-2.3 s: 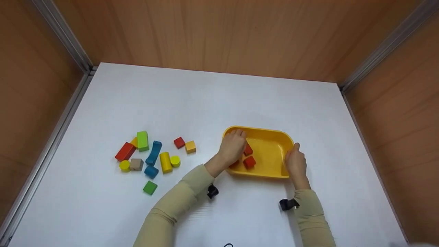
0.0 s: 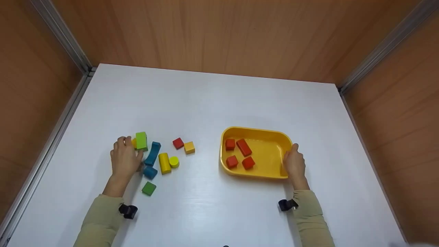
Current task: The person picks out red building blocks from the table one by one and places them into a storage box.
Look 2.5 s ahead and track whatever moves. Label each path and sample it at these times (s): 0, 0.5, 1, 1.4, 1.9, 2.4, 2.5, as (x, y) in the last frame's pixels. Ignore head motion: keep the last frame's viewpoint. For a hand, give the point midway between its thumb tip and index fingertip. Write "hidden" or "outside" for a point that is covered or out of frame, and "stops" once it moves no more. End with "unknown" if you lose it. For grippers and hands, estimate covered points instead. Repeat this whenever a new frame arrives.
long red rectangular block: hidden (126, 150) (125, 150) (124, 150) (122, 147) (136, 145) (140, 146)
left hand: (133, 145) (125, 148) (122, 149) (122, 150) (119, 147) (133, 144) (138, 144)

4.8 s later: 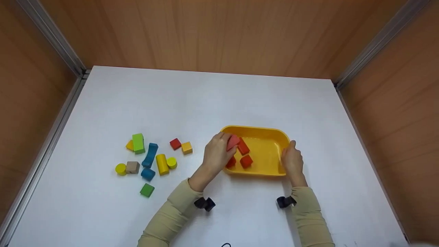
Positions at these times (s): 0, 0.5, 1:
long red rectangular block: (233, 143) (249, 143) (260, 145)
left hand: (232, 142) (248, 144) (257, 147)

